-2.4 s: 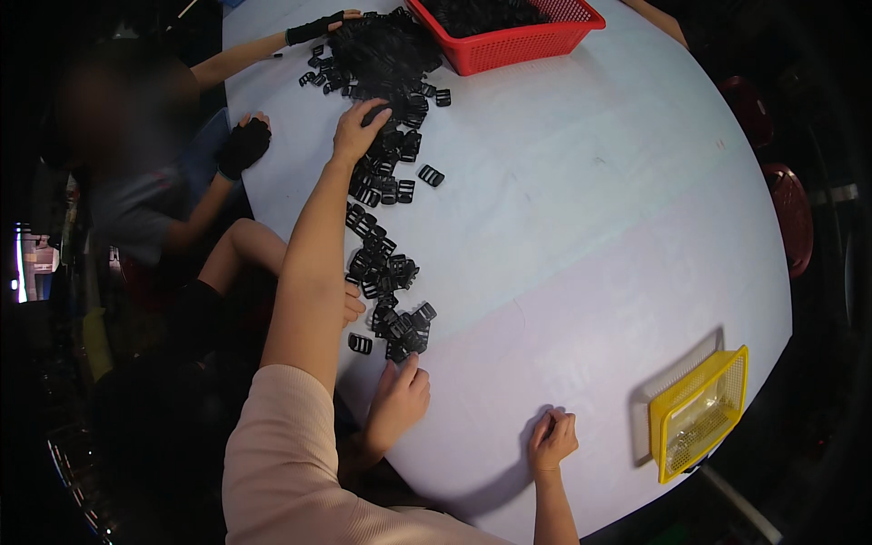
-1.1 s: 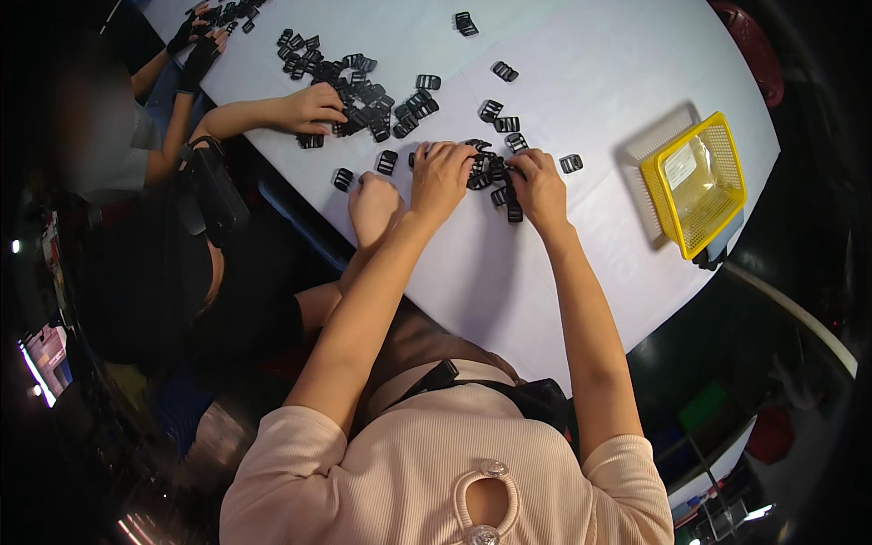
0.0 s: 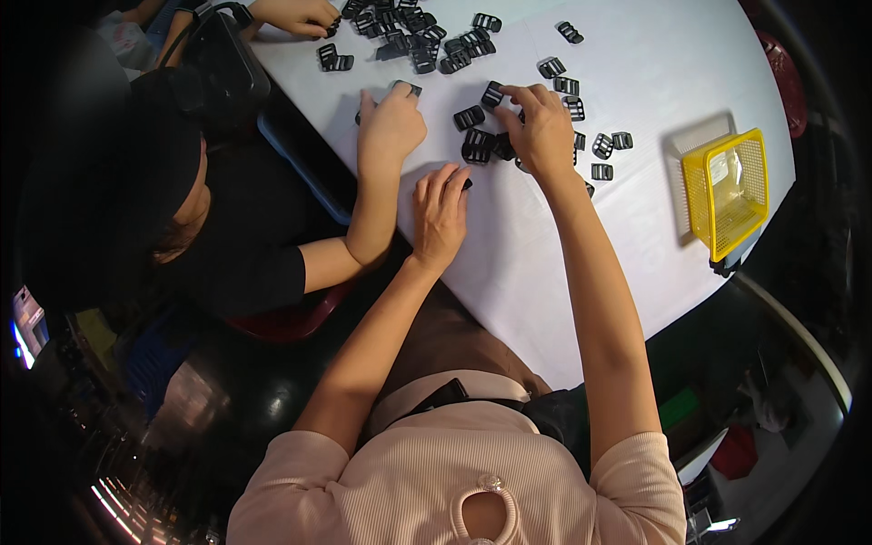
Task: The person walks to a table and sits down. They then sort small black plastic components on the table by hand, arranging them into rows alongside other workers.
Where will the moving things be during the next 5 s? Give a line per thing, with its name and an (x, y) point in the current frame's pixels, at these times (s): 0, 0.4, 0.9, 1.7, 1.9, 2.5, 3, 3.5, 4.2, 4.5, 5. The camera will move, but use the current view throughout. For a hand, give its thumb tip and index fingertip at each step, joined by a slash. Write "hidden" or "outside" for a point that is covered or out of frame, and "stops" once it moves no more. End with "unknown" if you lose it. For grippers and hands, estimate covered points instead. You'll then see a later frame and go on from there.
black plastic buckle: (466, 183) (468, 160) (443, 165) hidden hidden hidden hidden hidden hidden hidden hidden
black plastic buckle: hidden (509, 166) (455, 178) stops
black plastic buckle: hidden hidden (516, 179) (514, 181) (494, 191) (502, 189) stops
black plastic buckle: hidden hidden hidden (503, 152) (503, 152) (523, 190) (522, 199) stops
black plastic buckle: hidden hidden hidden hidden hidden hidden hidden hidden (443, 151) (447, 190) (419, 240)
black plastic buckle: hidden hidden hidden hidden hidden (520, 115) (521, 114) (523, 116) (494, 140) stops
left hand: (464, 195)/(467, 169) (466, 167)/(468, 149) (422, 156)/(424, 131) (457, 188)/(439, 151) (473, 171)/(476, 148) (498, 152)/(495, 144) (506, 119)/(529, 98) (513, 122)/(523, 96) (453, 148)/(448, 167) (444, 188)/(438, 200) (433, 265)/(430, 205)
right hand: (498, 116)/(500, 96) (511, 176)/(508, 158) (505, 114)/(504, 94) (510, 201)/(520, 177) (497, 210)/(501, 189) (526, 201)/(535, 179) (535, 147)/(544, 129) (559, 157)/(561, 145) (504, 187)/(499, 180) (479, 195)/(474, 195) (438, 240)/(428, 254)

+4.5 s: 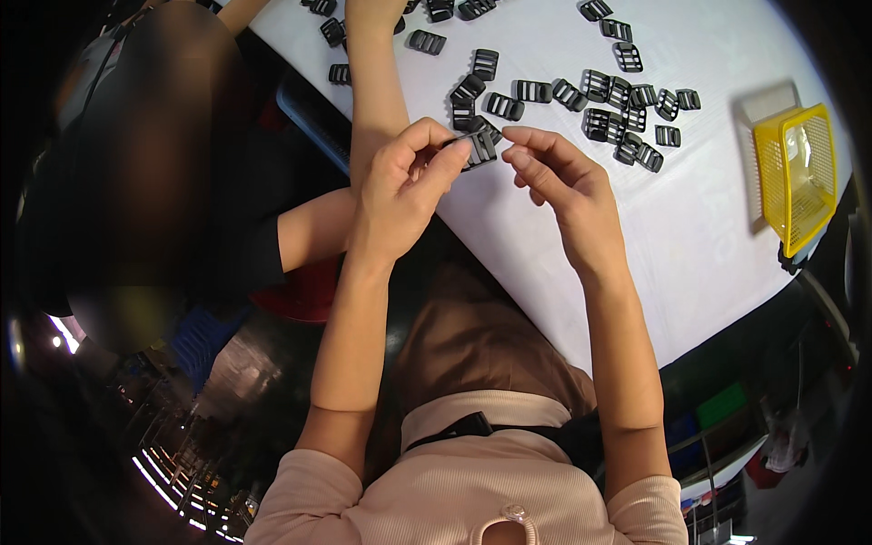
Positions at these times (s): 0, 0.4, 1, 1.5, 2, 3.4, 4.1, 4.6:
black plastic buckle: (470, 150) (420, 234) (414, 276) (462, 278) (483, 254) (530, 249) (533, 256) (544, 257)
left hand: (466, 148)/(460, 163) (445, 248)/(440, 168) (417, 265)/(434, 201) (436, 249)/(467, 213) (473, 246)/(479, 186) (518, 251)/(527, 200) (523, 258)/(532, 219) (520, 242)/(542, 218)
right hand: (513, 155)/(507, 156) (455, 215)/(444, 233) (485, 262)/(469, 250) (502, 268)/(486, 256) (597, 309)/(617, 221) (541, 237)/(512, 263) (534, 248)/(515, 280) (545, 254)/(518, 279)

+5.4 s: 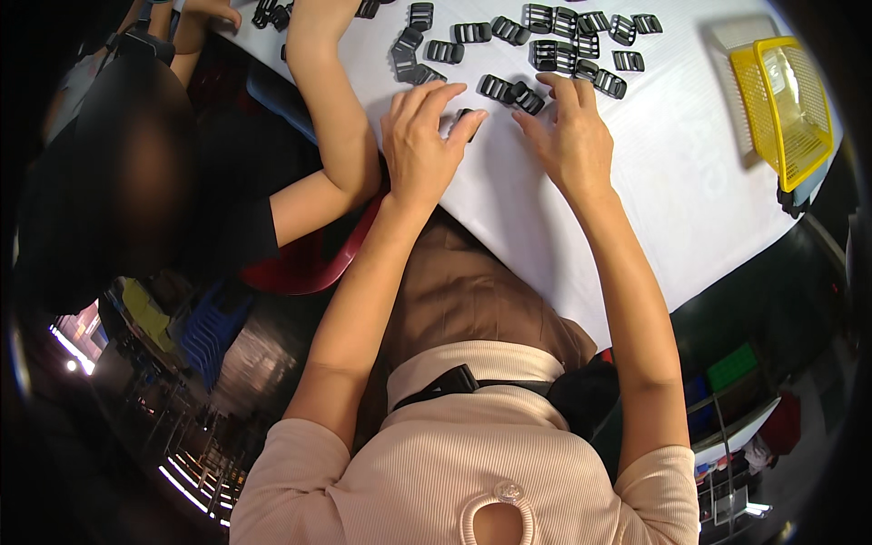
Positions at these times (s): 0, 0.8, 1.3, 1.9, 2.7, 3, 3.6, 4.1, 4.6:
black plastic buckle: (466, 125) (481, 116) (481, 116) (481, 116) hidden hidden hidden hidden hidden
black plastic buckle: (609, 84) (609, 84) (609, 84) (609, 84) (604, 86) (613, 107) stops
black plastic buckle: (628, 60) (628, 60) (628, 60) (628, 60) (628, 60) (628, 60) (628, 77) (633, 86) (638, 94)
left hand: (476, 113)/(462, 90) (520, 30)/(526, 7) (521, 18)/(509, 7) (488, 96)/(484, 55) (558, 70)/(564, 60) (588, 67)/(599, 44) (599, 44)/(602, 21) (596, 34)/(579, 27) (584, 6)/outside
right hand: (528, 118)/(543, 95) (533, 97)/(533, 84) (560, 42)/(572, 23) (613, 49)/(619, 40) (609, 107)/(609, 83) (628, 119)/(629, 108) (632, 95)/(632, 86) (618, 48)/(627, 37) (648, 47)/(649, 28)

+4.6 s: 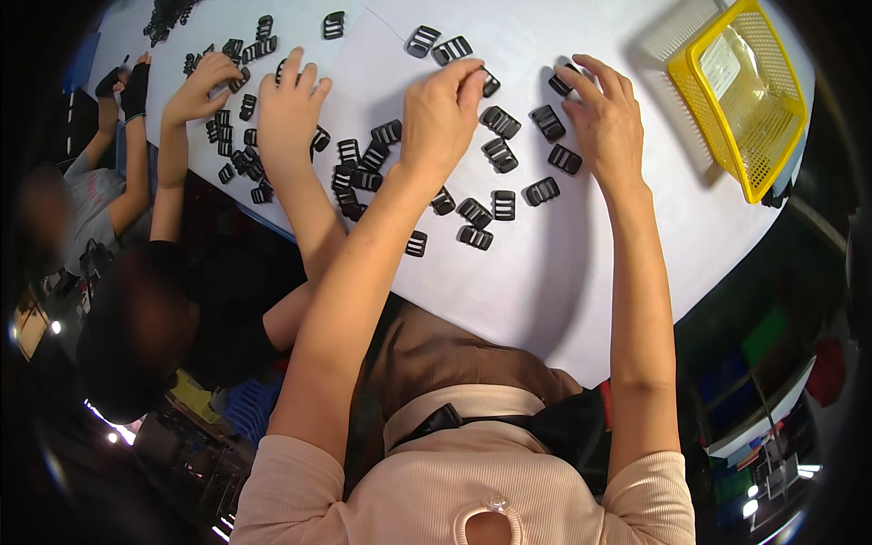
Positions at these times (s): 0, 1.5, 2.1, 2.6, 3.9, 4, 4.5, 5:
bunch of black plastic buckles: (486, 135) (486, 135) (456, 168) (437, 174) (445, 181) (445, 177) (448, 157) (405, 15)
left hand: (487, 84)/(477, 64) (401, 236)/(368, 207) (399, 161)/(354, 133) (425, 150)/(400, 109) (410, 144)/(428, 115) (410, 138)/(435, 113) (424, 113)/(449, 98) outside
right hand: (568, 99)/(563, 77) (476, 154)/(465, 125) (516, 92)/(538, 50) (437, 148)/(424, 114) (446, 140)/(437, 121) (448, 136)/(437, 123) (444, 104)/(444, 89) (589, 126)/(574, 113)

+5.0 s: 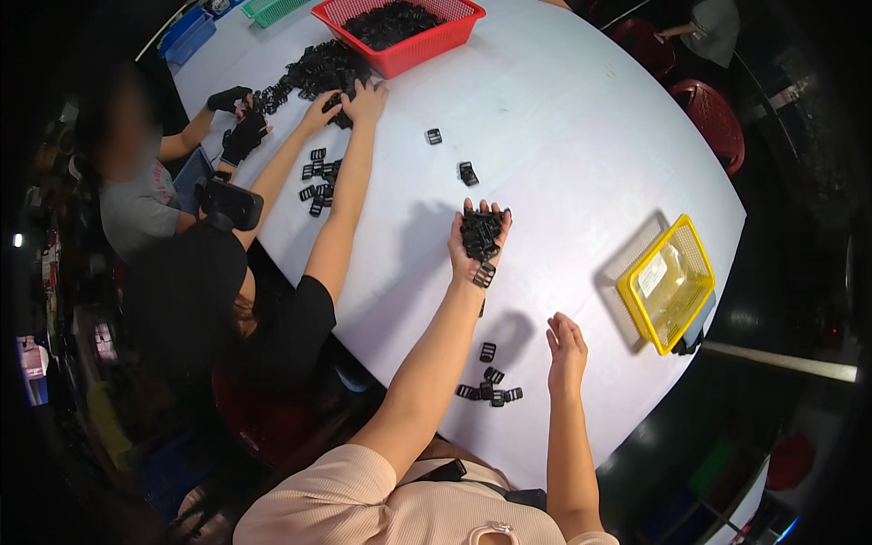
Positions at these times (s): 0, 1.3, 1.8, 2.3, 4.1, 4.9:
small handful of black buckles: (489, 388) (483, 377) (481, 311) (479, 327) hidden hidden
left hand: (458, 210)/(464, 199) (459, 388)/(462, 339) (472, 318)/(473, 280) (467, 302)/(478, 309) (481, 320)/(476, 295) (496, 338)/(495, 311)
right hand: (565, 322)/(557, 314) (485, 392)/(505, 343) (481, 316)/(484, 280) (477, 335)/(482, 313) (495, 304)/(491, 292) (475, 263)/(468, 252)

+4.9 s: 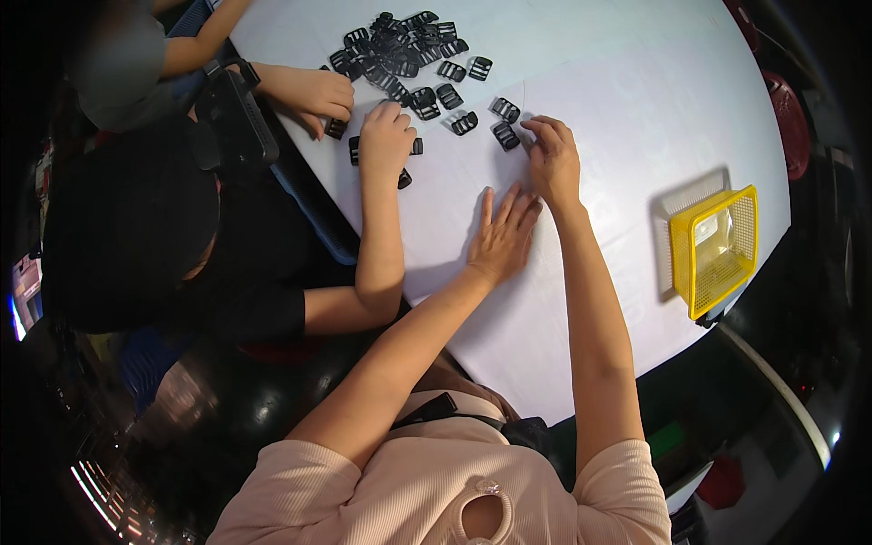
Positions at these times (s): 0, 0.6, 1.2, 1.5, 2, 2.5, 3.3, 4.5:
black plastic buckle: (480, 68) (480, 68) (480, 68) (480, 68) (485, 75) (494, 81) (507, 92) hidden
right hand: (528, 138)/(523, 123) (474, 129)/(464, 112) (504, 120)/(511, 108) (514, 106)/(517, 124) (494, 84)/(489, 71) (453, 81)/(457, 69) (457, 153)/(456, 141) (444, 81)/(434, 67)

